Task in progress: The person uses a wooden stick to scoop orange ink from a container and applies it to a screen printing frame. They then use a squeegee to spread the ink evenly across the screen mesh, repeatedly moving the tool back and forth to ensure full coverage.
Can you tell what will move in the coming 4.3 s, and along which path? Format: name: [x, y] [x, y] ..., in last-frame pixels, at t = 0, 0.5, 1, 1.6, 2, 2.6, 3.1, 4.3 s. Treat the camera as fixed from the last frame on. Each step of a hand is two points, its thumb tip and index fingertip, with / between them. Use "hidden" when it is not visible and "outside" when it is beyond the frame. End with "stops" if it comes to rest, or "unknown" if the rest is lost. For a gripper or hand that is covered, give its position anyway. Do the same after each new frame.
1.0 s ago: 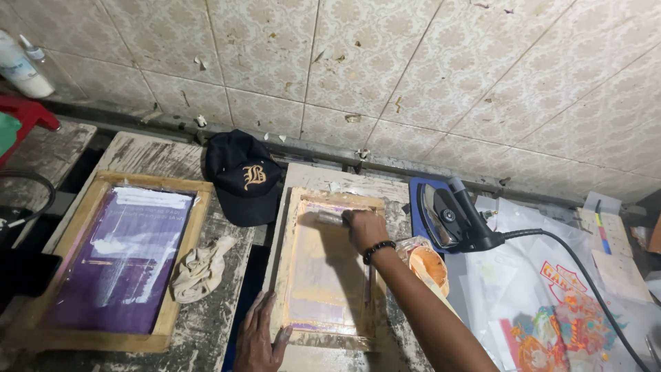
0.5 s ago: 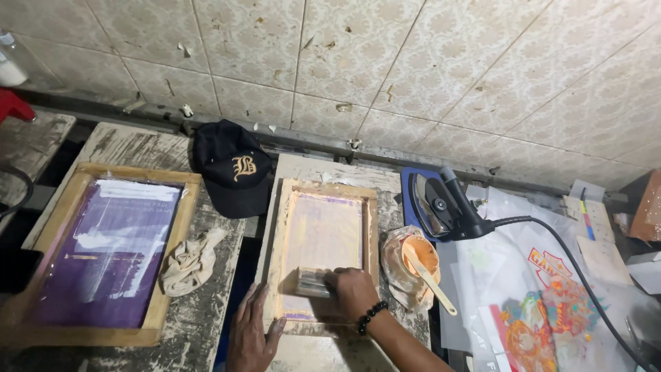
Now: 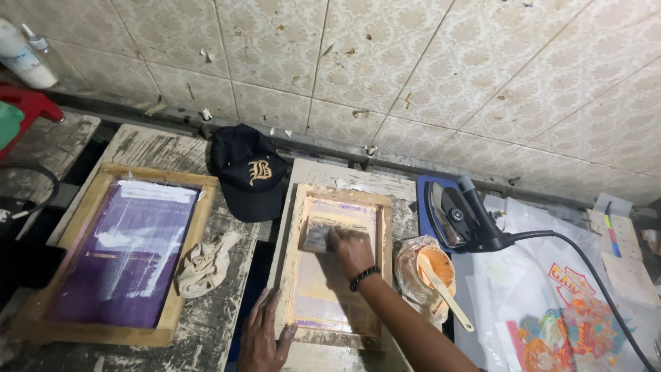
squeegee: [321, 239] [326, 209] [321, 292] [336, 234] [327, 255] [332, 278] [328, 281] [329, 236]
right hand: [335, 254]/[330, 237] [341, 211]/[340, 212] [335, 287]/[333, 287] [361, 232]/[351, 234] [336, 259]/[332, 254] [335, 280]/[344, 265] [323, 284]/[333, 278] [326, 239]/[338, 232]

